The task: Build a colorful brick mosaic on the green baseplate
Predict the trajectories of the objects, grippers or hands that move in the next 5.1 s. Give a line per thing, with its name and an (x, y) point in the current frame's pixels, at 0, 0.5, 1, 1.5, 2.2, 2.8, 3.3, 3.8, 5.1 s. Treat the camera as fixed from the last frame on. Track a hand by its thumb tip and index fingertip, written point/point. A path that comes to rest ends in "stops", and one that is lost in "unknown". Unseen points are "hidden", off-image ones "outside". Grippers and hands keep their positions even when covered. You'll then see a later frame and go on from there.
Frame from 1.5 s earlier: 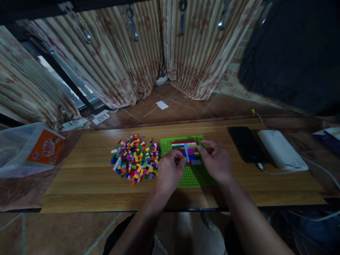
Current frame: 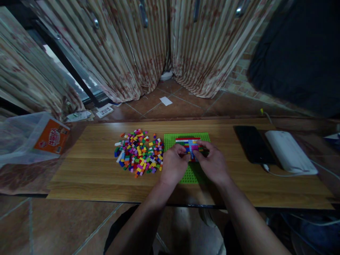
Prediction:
small yellow brick: hidden hidden hidden hidden (186, 154) (200, 150) (195, 159) (195, 160) (194, 157)
left hand: (188, 156)/(188, 154) (171, 151)/(176, 151) (138, 150)/(145, 143) (143, 148)/(147, 147) (185, 156)/(185, 157) (177, 156)/(178, 156) (180, 160)/(183, 162) stops
right hand: (195, 150)/(195, 143) (196, 147)/(198, 143) (197, 148)/(197, 145) (197, 147)/(198, 144) (185, 154)/(184, 155) (201, 152)/(201, 149) (198, 164)/(191, 159) (197, 162)/(194, 160) (193, 159)/(195, 155)

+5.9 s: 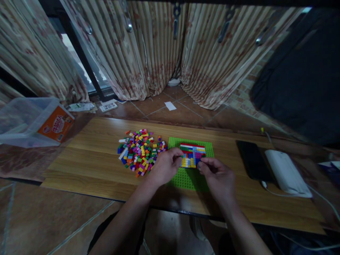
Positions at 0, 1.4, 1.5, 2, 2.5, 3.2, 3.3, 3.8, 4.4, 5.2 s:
small yellow brick: (199, 162) hidden hidden hidden (208, 158) (190, 157) (190, 159) hidden hidden hidden
left hand: (181, 160)/(186, 160) (186, 156)/(189, 157) (185, 155)/(189, 153) (184, 154)/(189, 145) (186, 151)/(185, 142) (187, 150)/(187, 142) (184, 147)/(186, 141) (144, 145)/(151, 142) (146, 149)/(152, 152) (149, 151)/(153, 152)
right hand: (200, 162)/(200, 161) (203, 160)/(201, 160) (203, 160)/(201, 160) (205, 159)/(203, 160) (209, 158)/(207, 158) (193, 164)/(191, 156) (192, 164)/(192, 156) (191, 165)/(191, 156) (190, 164)/(194, 156) (191, 164)/(195, 156)

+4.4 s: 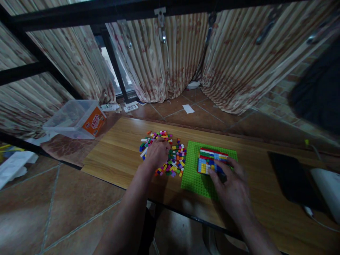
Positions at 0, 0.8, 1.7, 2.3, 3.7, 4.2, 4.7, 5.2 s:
left hand: (166, 150)/(170, 152) (168, 151)/(172, 153) (172, 146)/(175, 148) (173, 145)/(174, 147) (203, 162)/(205, 163) (207, 162)/(210, 162) (210, 165)/(214, 167) (212, 164)/(213, 167)
right hand: (211, 170)/(215, 162) (212, 171)/(216, 162) (213, 170)/(216, 162) (222, 168)/(222, 161) (228, 165)/(226, 161) stops

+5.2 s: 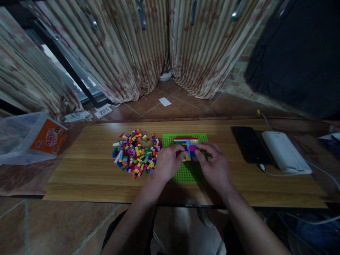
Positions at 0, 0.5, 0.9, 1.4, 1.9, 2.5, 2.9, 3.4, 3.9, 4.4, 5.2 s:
small orange brick: hidden hidden hidden hidden hidden hidden hidden hidden (157, 139) (187, 157) (185, 154)
left hand: (185, 152)/(187, 155) (181, 153)/(186, 152) (181, 153)/(185, 151) (181, 153)/(186, 151) (174, 150)/(180, 148) (136, 154)/(145, 149) (140, 141)/(144, 137) (153, 136)/(152, 138) (160, 140)/(162, 142) (186, 158)/(188, 160) (183, 165)/(188, 159)
right hand: (197, 151)/(195, 147) (197, 151)/(195, 147) (194, 154)/(190, 150) (193, 158)/(187, 154) (195, 166)/(185, 156) (190, 161)/(188, 153) (188, 160)/(187, 155) (190, 161)/(187, 156) (203, 151)/(200, 150) (188, 159)/(184, 156) (189, 156)/(187, 156)

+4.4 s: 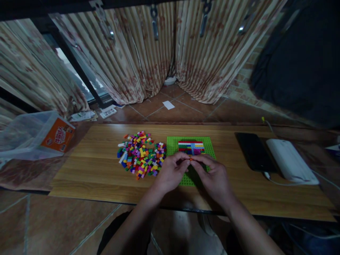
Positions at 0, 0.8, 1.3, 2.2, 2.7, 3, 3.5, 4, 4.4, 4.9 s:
left hand: (190, 162)/(192, 163) (186, 168)/(192, 162) (187, 171)/(191, 164) (183, 168)/(188, 166) (188, 166)/(192, 167) (189, 164)/(193, 167) (189, 162)/(188, 159) (188, 163)/(188, 160) (185, 165)/(189, 158) (152, 149)/(157, 143)
right hand: (193, 162)/(189, 160) (193, 160)/(190, 160) (193, 164)/(188, 161) (199, 158)/(195, 156) (200, 159)/(196, 156) (202, 159)/(198, 156) (201, 161)/(195, 158) (201, 165)/(191, 162) (202, 164)/(192, 161) (200, 153)/(200, 147)

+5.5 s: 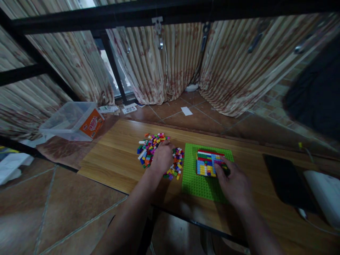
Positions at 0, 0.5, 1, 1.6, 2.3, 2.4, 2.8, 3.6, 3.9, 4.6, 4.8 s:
left hand: (169, 152)/(175, 152) (170, 150)/(173, 151) (169, 151)/(173, 151) (200, 159)/(206, 162) (200, 161)/(207, 151) (199, 161)/(205, 150) (198, 156)/(198, 147) (202, 158)/(197, 148) (180, 144)/(183, 141) (164, 147)/(168, 145) (172, 147)/(176, 147)

